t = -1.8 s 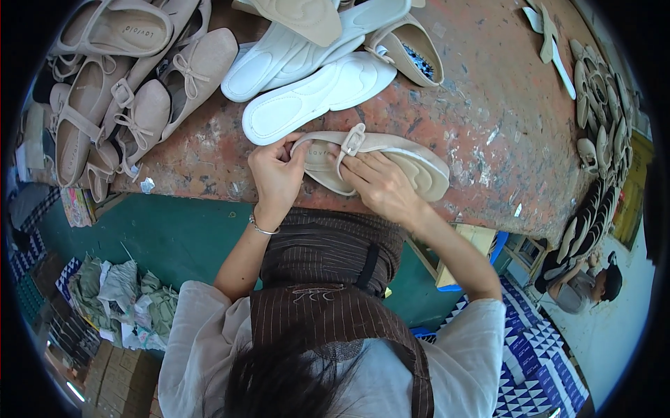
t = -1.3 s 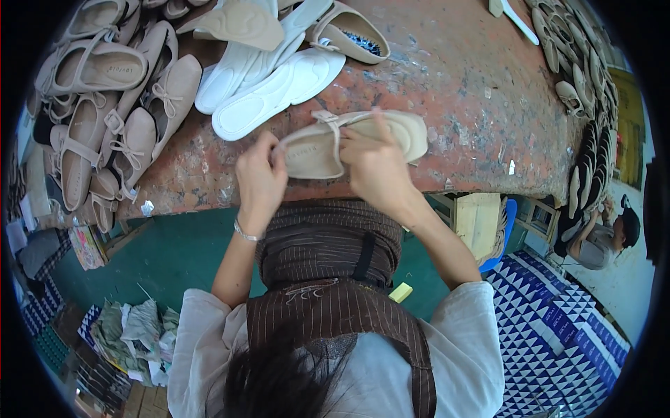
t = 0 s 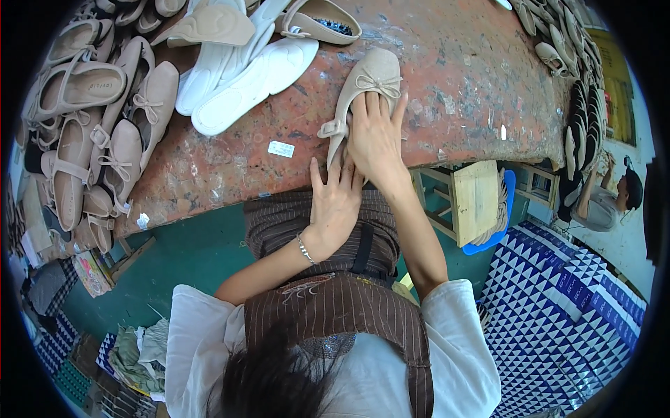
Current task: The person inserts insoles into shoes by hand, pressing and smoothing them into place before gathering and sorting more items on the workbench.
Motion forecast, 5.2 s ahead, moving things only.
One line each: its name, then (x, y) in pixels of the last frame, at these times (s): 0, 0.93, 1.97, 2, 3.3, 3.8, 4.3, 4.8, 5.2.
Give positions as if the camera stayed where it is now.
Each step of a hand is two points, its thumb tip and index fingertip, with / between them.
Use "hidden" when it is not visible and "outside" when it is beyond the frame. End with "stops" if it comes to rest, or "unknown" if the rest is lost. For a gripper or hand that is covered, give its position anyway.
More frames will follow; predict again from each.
beige strap shoe with bow: (320, 21) (320, 21) (324, 23) (326, 23) (322, 120) (327, 121) (332, 124) (343, 114) (361, 102)
beige and white insole: (256, 85) (256, 85) (448, 76) (457, 86) (406, 134) (346, 117) (354, 112) (350, 105) (366, 136)
left hand: (352, 188)/(356, 159) (356, 186)/(358, 155) (326, 45)/(308, 35) (329, 39)/(309, 33) (266, 128)/(246, 110) (291, 124)/(265, 108) (271, 116)/(268, 113) (290, 146)/(284, 148) (354, 186)/(354, 148)
right hand: (355, 130)/(357, 105) (369, 111)/(371, 109) (467, 55)/(455, 44) (474, 60)/(458, 47) (400, 147)/(390, 125) (327, 128)/(318, 119) (328, 137)/(297, 124) (377, 94)/(380, 66) (371, 162)/(369, 138)

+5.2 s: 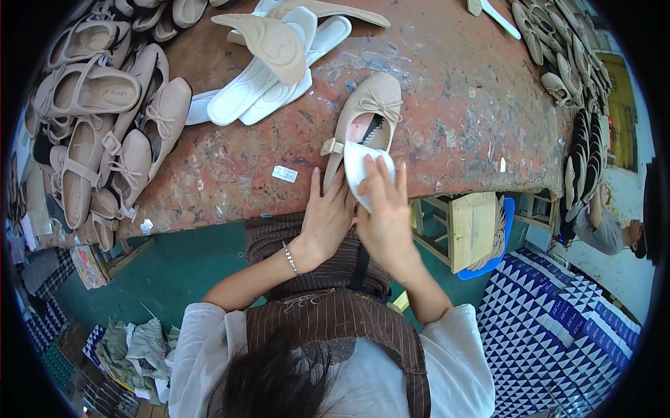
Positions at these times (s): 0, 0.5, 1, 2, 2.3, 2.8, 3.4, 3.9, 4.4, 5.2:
beige strap shoe with bow: outside outside outside outside outside outside (325, 177) (324, 176) (323, 174) (338, 162)
beige and white insole: (366, 167) (368, 132) (367, 125) hidden hidden hidden hidden hidden hidden hidden
beige and white insole: (268, 44) (268, 44) (268, 44) (252, 24) (297, 32) (456, 110) (391, 180) (346, 188) (347, 179) (344, 159)
right hand: (370, 192)/(369, 169) (364, 145)/(364, 117) (361, 141)/(363, 113) (272, 42)/(287, 7) (321, 52)/(310, 22) (477, 93)/(453, 74) (409, 202)/(415, 166) (342, 195)/(333, 185) (313, 186)/(307, 174) (355, 161)/(357, 142)

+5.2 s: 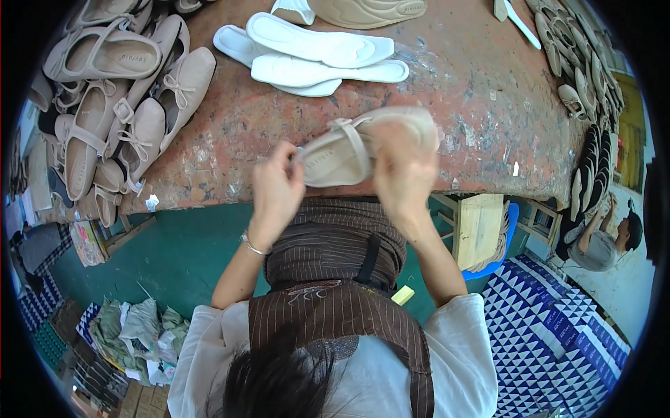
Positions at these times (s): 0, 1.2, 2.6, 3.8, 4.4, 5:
beige strap shoe with bow: (358, 149) (384, 124) hidden hidden hidden hidden
beige strap shoe with bow: outside outside outside outside (358, 158) (343, 161)
beige and white insole: (366, 146) (388, 124) hidden hidden hidden hidden
beige and white insole: (368, 10) (368, 10) (365, 4) (500, 181) (432, 166) (371, 164)
left hand: (299, 162)/(297, 157) (365, 208)/(374, 188) unknown
right hand: (378, 149)/(381, 130) (378, 142)/(378, 122) (382, 30)/(377, 4) (512, 167)/(503, 156) (446, 190)/(452, 167) (328, 171)/(320, 166)

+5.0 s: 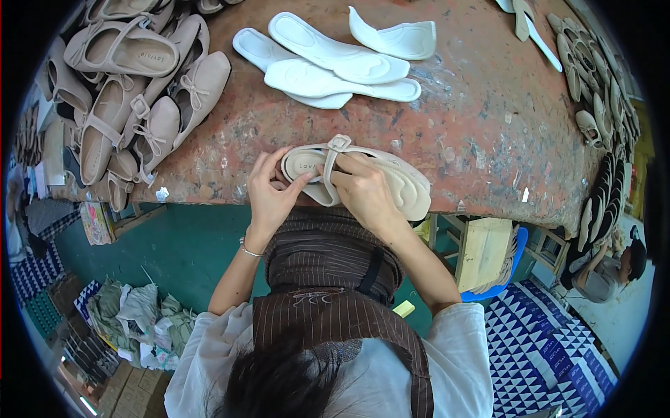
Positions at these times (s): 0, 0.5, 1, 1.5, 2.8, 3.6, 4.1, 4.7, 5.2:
beige strap shoe with bow: (351, 173) (349, 177) (370, 155) (390, 140) (388, 138) hidden hidden hidden hidden
beige and white insole: (377, 180) (378, 179) (375, 152) (390, 165) hidden hidden hidden hidden hidden
curled beige and white insole: (396, 38) (396, 38) (396, 38) (396, 38) (396, 38) (396, 38) (417, 2) (179, 54) (276, 155)
beige and white insole: (337, 51) (337, 51) (337, 51) (337, 51) (337, 51) (337, 51) (337, 51) (336, 34) hidden
beige and white insole: (341, 83) (341, 83) (341, 83) (341, 83) (341, 83) (341, 83) (341, 83) (341, 83) (324, 82)
left hand: (309, 173)/(292, 149) (297, 156)/(294, 150) (318, 178)/(314, 178) (374, 227)/(377, 200) (392, 220)/(386, 195) unknown
right hand: (334, 183)/(327, 176) (332, 196)/(316, 177) (406, 155)/(414, 133) (387, 187)/(389, 155) (391, 143)/(392, 145) (413, 86)/(400, 53) (421, 36)/(416, 20) (400, 65)/(383, 49) (339, 101)/(338, 55)

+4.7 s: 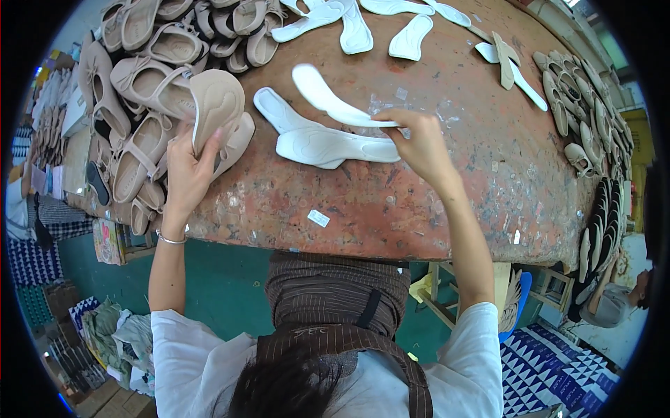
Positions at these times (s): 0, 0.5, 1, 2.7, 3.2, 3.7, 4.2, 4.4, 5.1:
curled beige and white insole: (215, 110) (288, 205) (239, 199) hidden hidden hidden hidden hidden hidden
beige and white insole: (337, 146) (330, 146) (278, 181) hidden hidden hidden hidden hidden hidden
stack of beige insoles: hidden hidden hidden (282, 125) (280, 105) (289, 132) (285, 142) (281, 150) (282, 162)
beige and white insole: (309, 21) (309, 21) (309, 21) (309, 21) (311, 65) hidden hidden hidden hidden
pair of beige and white insoles: outside outside outside outside outside outside (344, 56) (382, 100) (445, 192)
left hand: (220, 129)/(224, 125) (292, 221)/(309, 207) (243, 231)/(275, 175) (286, 141)/(296, 125) (311, 131)/(303, 106) (288, 154)/(320, 134) (278, 155)/(300, 140) (279, 158)/(294, 144) (299, 188)/(309, 164)
right hand: (392, 130)/(378, 117) (341, 163)/(341, 124) (312, 214)/(306, 215) (345, 19)/(356, 22) (330, 68)/(339, 66) (304, 31)/(318, 6) (369, 83)/(366, 85) (399, 136)/(394, 124) (421, 200)/(433, 203)

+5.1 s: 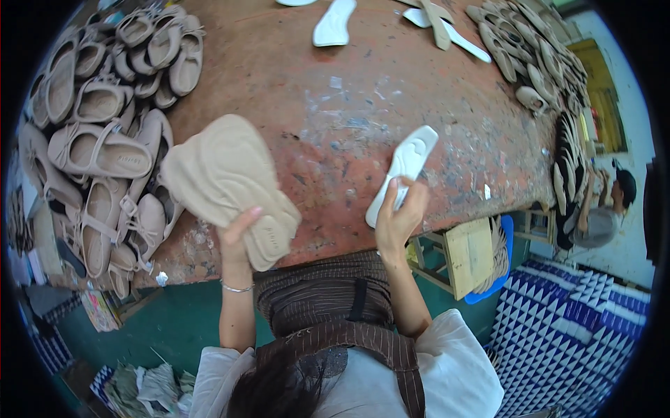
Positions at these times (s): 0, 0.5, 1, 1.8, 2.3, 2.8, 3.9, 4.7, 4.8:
stack of beige insoles: (232, 188) (258, 208) (250, 180) (243, 142) (245, 108) (226, 123) (236, 117) (248, 102) (295, 115)
pair of beige and white insoles: (403, 172) (382, 162) (318, 167) hidden hidden hidden hidden hidden hidden
beige and white insole: outside outside outside outside (260, 55) hidden hidden hidden hidden
curled beige and white insole: outside outside outside outside outside outside (214, 126) hidden hidden
beige and white insole: outside outside outside outside outside outside (361, 4) (416, 202) (380, 237)
left hand: (256, 210)/(260, 181) (264, 254)/(262, 162) (251, 207)/(255, 172) (246, 182)/(252, 140) (230, 138)/(233, 102) (221, 167)/(219, 123) (207, 136)/(215, 116) (266, 133)/(258, 100) (295, 151)/(283, 110)
right hand: (381, 185)/(394, 184) (375, 186)/(388, 160) (331, 164)/(315, 149) (296, 38)/(303, 23) (281, 69)/(279, 67) outside (367, 10)/(366, 5) (452, 168)/(439, 177) (418, 195)/(404, 198)

